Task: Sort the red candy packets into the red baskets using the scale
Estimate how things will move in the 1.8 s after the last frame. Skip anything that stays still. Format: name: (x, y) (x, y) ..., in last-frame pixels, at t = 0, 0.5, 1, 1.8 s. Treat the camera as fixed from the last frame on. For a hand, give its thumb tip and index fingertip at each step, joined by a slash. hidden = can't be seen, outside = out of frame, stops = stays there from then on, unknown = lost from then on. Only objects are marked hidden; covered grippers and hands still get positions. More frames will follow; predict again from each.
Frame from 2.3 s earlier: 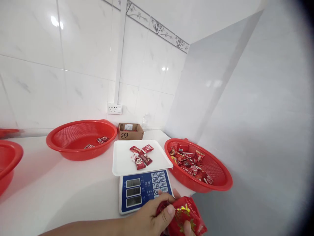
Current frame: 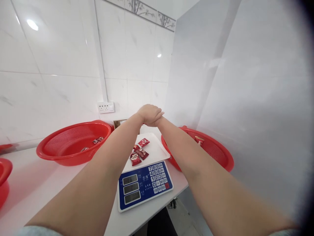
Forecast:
large red and gold foil bag: hidden hidden (145, 125) (177, 166)
left hand: (164, 113)/(157, 116) (156, 123)/(156, 117) (139, 148)/(140, 138) (131, 148)/(131, 139)

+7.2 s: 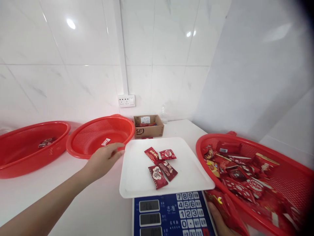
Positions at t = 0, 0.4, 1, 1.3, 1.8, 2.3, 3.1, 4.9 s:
large red and gold foil bag: (227, 210) (227, 210) (228, 210) (227, 210) (225, 208) (227, 209) (252, 235) hidden
red candy packet with gold lettering: (152, 155) (157, 158) (114, 152) (87, 148) stops
bunch of three red and maroon candy packets: (164, 168) (164, 168) (164, 168) (164, 168) (177, 164) (138, 131) hidden (98, 150)
left hand: (124, 150)/(124, 149) (158, 164)/(162, 153) (124, 132)/(124, 127) (166, 188)/(172, 158) (183, 175)/(179, 163) (139, 132)/(136, 133) (122, 136)/(120, 132) (151, 164)/(156, 153)
right hand: (210, 201)/(211, 194) (210, 200)/(208, 194) (210, 198)/(208, 193) (210, 197)/(209, 192) (209, 198)/(208, 193) (209, 199)/(207, 195) (225, 216)/(223, 202) (220, 179)/(216, 174)

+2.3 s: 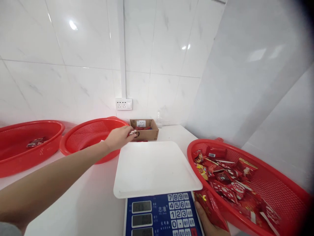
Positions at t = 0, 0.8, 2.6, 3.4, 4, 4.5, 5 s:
large red and gold foil bag: (212, 208) (232, 229) hidden hidden hidden hidden hidden
bunch of three red and maroon candy packets: (134, 133) hidden (92, 151) stops
red candy packet with white dots: hidden hidden hidden (161, 154) (154, 165) stops
small dark red candy packet: hidden hidden hidden (158, 168) (147, 170) (145, 172) (145, 172)
left hand: (135, 134)/(132, 135) (118, 137)/(116, 133) (145, 166)/(150, 155) (148, 169)/(150, 149) (149, 175)/(157, 166) stops
right hand: (197, 199)/(196, 196) (210, 214)/(208, 201) (207, 180)/(204, 176) (162, 167)/(164, 157) (173, 164)/(167, 154) (210, 195)/(198, 175) unknown

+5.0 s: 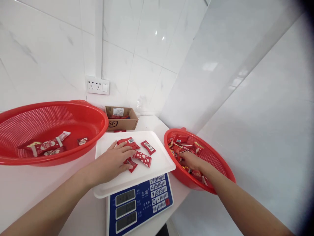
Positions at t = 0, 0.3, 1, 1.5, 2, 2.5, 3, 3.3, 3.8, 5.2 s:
red candy packet with white dots: (142, 158) (142, 158) (142, 158) (142, 158) (142, 158) (142, 158) (141, 165) (144, 168) stops
red and yellow candy packet: hidden (180, 147) (151, 149) (155, 159) (164, 160) (187, 168) (187, 168) hidden hidden hidden
left hand: (132, 164)/(139, 155) (132, 165)/(139, 155) (130, 165)/(138, 154) (130, 165)/(139, 154) (140, 175)/(144, 156) (141, 182)/(144, 167) (134, 167)/(135, 146) (134, 168)/(134, 149) (133, 164)/(137, 149) (135, 161)/(135, 146)

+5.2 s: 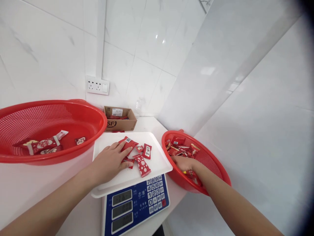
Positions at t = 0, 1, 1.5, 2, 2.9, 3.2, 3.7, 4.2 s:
long red candy packet with white pattern: hidden hidden (173, 146) (145, 150) (144, 157) (144, 158) (149, 153) (165, 144)
left hand: (132, 162)/(133, 147) (132, 162)/(133, 147) (130, 162)/(132, 147) (137, 159)/(138, 146) (138, 151)/(136, 165) (138, 152)/(133, 167) (129, 158)/(130, 160) (130, 156)/(130, 158)
right hand: (173, 171)/(163, 160) (163, 163)/(159, 159) (171, 148)/(171, 145) (145, 154)/(138, 141) (139, 160)/(138, 166) (138, 162)/(136, 167) (149, 154)/(147, 158) (166, 146)/(164, 150)

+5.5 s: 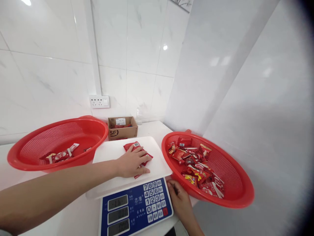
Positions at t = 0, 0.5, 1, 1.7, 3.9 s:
red candy packet with barcode: (133, 147) (134, 149) (137, 149) (125, 138) hidden
small red candy packet with white label: (147, 157) (136, 159) stops
red candy packet with white dots: (139, 172) (124, 165) stops
left hand: (150, 172)/(152, 160) (136, 158)/(135, 144) (142, 155)/(140, 146) (131, 136)/(127, 129) unknown
right hand: (168, 182)/(165, 187) (168, 185)/(165, 187) (168, 185)/(165, 187) (168, 187)/(165, 187) (167, 188)/(166, 187)

